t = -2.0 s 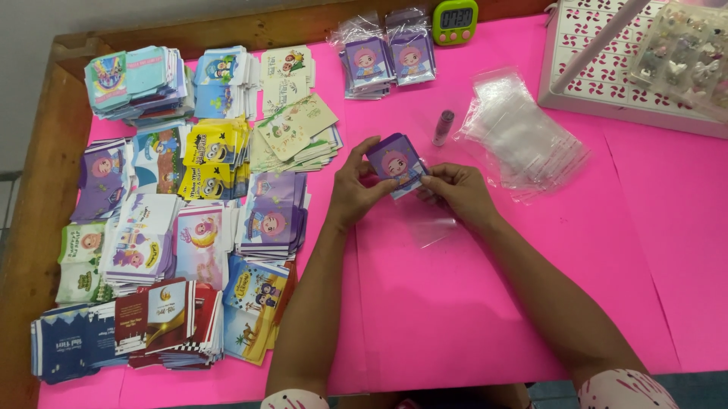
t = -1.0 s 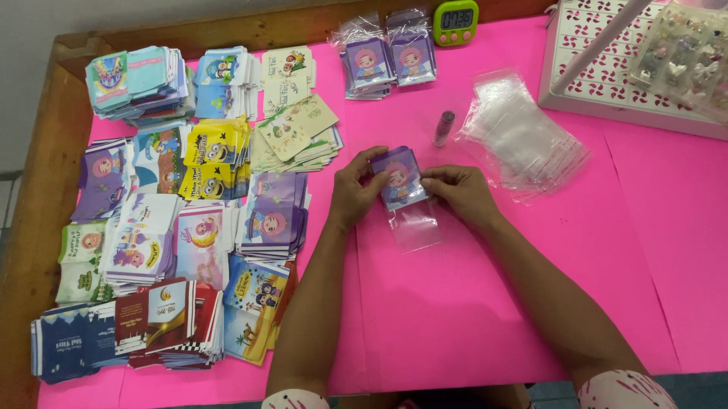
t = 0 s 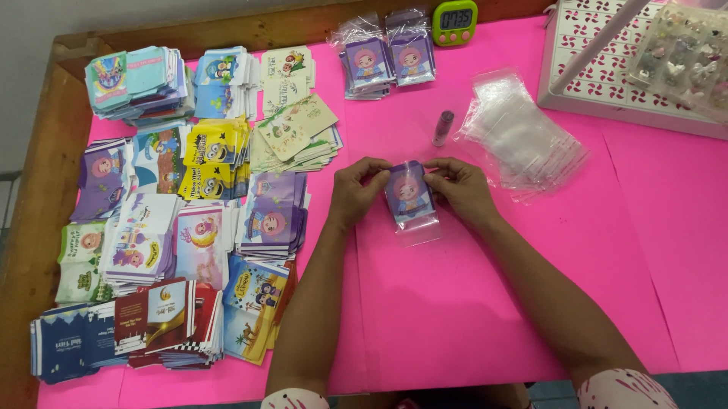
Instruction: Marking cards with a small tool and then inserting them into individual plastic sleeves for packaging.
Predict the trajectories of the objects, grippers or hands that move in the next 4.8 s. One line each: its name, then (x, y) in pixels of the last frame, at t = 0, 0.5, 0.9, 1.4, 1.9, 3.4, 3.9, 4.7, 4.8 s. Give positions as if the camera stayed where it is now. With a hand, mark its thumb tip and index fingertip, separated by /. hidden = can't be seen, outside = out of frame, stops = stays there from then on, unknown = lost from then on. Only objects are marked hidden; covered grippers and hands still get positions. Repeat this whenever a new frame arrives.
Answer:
purple cartoon girl card bundle: (408, 191) (409, 197) (409, 202) (409, 210) (409, 213) (407, 204) (409, 205) (411, 197) (410, 197)
left hand: (387, 174)/(393, 165) (393, 175)/(393, 169) (390, 172)/(392, 172) (392, 172)/(392, 173) (392, 172)/(392, 173) (399, 179)/(398, 170) (399, 184)/(398, 175) (397, 178)/(394, 170) (398, 178)/(395, 170)
right hand: (423, 178)/(424, 165) (417, 189)/(415, 164) (416, 191)/(414, 168) (417, 193)/(410, 181) (420, 195)/(415, 185) (417, 193)/(419, 160) stops

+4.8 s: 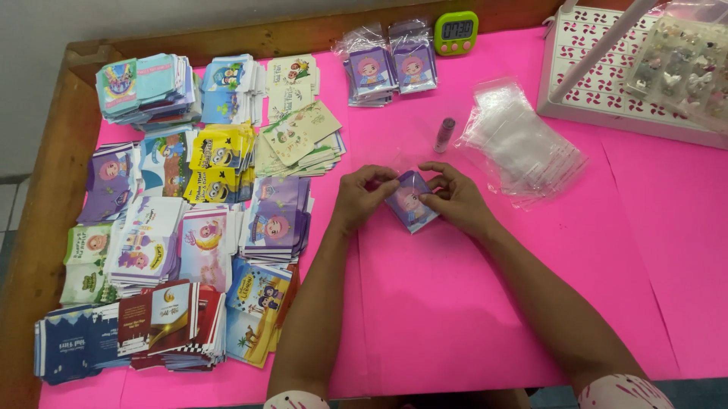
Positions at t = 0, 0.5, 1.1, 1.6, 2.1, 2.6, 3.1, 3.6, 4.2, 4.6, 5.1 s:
purple cartoon girl card bundle: (412, 202) (397, 176) (397, 160) (382, 141) stops
clear plastic sleeve: (409, 198) (395, 172) (394, 150) (380, 135) stops
small purple glue stick: (444, 135) (444, 135) (444, 135) (444, 135) (444, 135) (444, 135) (444, 135) (443, 140) (441, 147) (441, 166) (456, 167)
purple envelope card with white back: (274, 212) (274, 212) (274, 212) (274, 212) (274, 212) (274, 214) (276, 215) (365, 239) (406, 210) stops
left hand: (399, 183)/(397, 176) (379, 168)/(358, 137) (406, 189)/(400, 173) (379, 170)/(381, 153) (347, 178)/(353, 176) (292, 195)/(298, 200) (288, 196)/(287, 198) (385, 203)/(376, 205) (394, 177)/(386, 181) (385, 176)/(378, 183) (385, 178)/(375, 168)
right hand: (420, 200)/(420, 166) (418, 193)/(424, 169) (409, 203)/(408, 178) (409, 206)/(407, 188) (417, 195)/(416, 185) (441, 174)/(458, 149) (430, 158)/(461, 127) (435, 153)/(448, 132) (437, 163)/(442, 144) (449, 172)/(451, 155) (458, 168)/(470, 144)

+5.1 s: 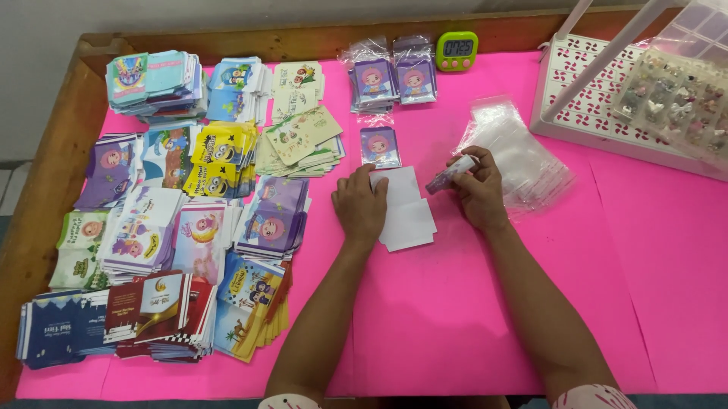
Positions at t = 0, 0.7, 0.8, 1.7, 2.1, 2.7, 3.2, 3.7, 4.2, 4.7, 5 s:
small purple glue stick: (450, 174) (438, 184) (436, 185) (429, 191) (430, 194) (431, 196) (437, 207) (439, 216) (443, 221) (416, 233) (402, 238)
left hand: (382, 181)/(373, 170) (413, 212)/(412, 167) (414, 211)/(412, 168) (413, 211)/(415, 177) (414, 212)/(410, 205) stops
right hand: (452, 175)/(464, 153) (433, 190)/(442, 162) (432, 191)/(438, 164) (426, 197)/(430, 171) (429, 201)/(432, 176) (431, 203)/(434, 177) (436, 214)/(439, 189) (440, 224)/(441, 199) (437, 229)/(445, 205) (414, 242)/(422, 219) (405, 246)/(404, 226)

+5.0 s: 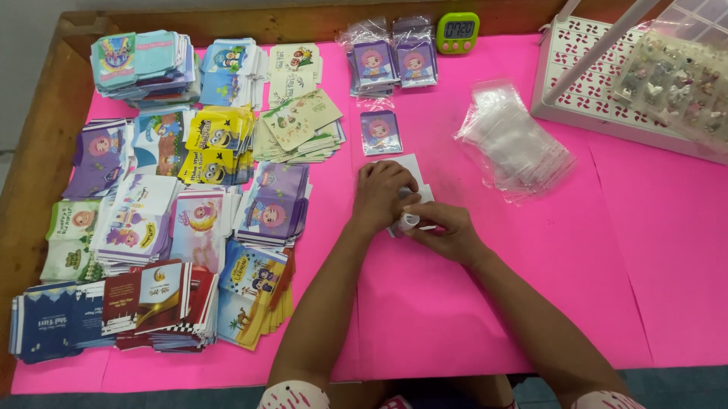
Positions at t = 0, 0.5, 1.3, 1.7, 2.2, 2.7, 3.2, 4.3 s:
small purple glue stick: (406, 223) (405, 224) (434, 216) (452, 212) (460, 195) (469, 181) stops
left hand: (418, 198)/(414, 192) (415, 197)/(413, 192) (416, 198)/(413, 192) (415, 196)/(412, 193) (414, 197)/(413, 192) (414, 197)/(413, 193) (414, 196)/(414, 192) (416, 197)/(424, 178)
right hand: (409, 230)/(408, 210) (407, 233)/(402, 214) (435, 225)/(435, 201) (451, 222)/(452, 200) (457, 209)/(459, 186) (453, 200)/(475, 173) (450, 208)/(461, 214) (434, 217)/(436, 206)

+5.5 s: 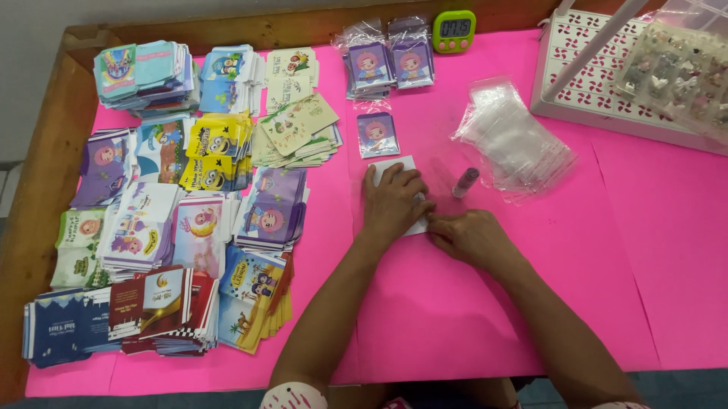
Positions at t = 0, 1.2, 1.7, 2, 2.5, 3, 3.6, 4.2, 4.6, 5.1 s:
left hand: (429, 203)/(425, 191) (414, 191)/(410, 175) (418, 228)/(421, 182) (408, 230)/(420, 185) (421, 229)/(423, 178) (409, 233)/(415, 178) (394, 238)/(392, 180) (401, 205)/(377, 163) (402, 207)/(383, 159) (384, 193)/(378, 153)
right hand: (437, 238)/(434, 230) (427, 227)/(427, 224) (426, 222)/(425, 219) (427, 222)/(426, 218) (427, 221)/(425, 219) (425, 221)/(430, 220) stops

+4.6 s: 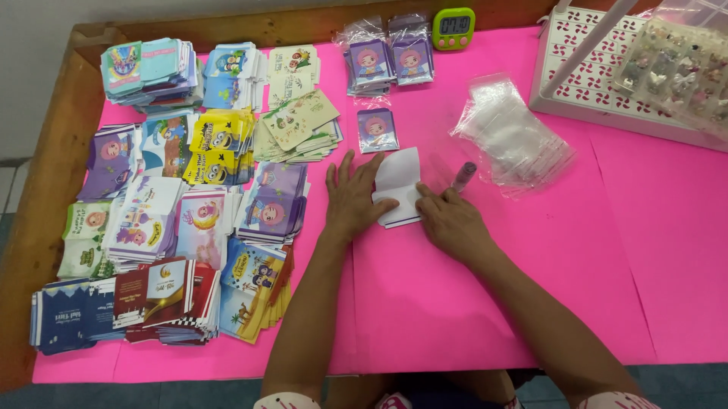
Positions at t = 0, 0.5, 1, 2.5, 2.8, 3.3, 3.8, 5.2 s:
purple envelope card with white back: (397, 190) (399, 191) (402, 205) stops
left hand: (399, 201)/(381, 154) (383, 187)/(376, 148) (378, 193)/(389, 193) (392, 201)/(394, 197) (391, 199)/(394, 194) (391, 199)/(393, 197) (399, 201)/(410, 187) (382, 203)/(378, 195)

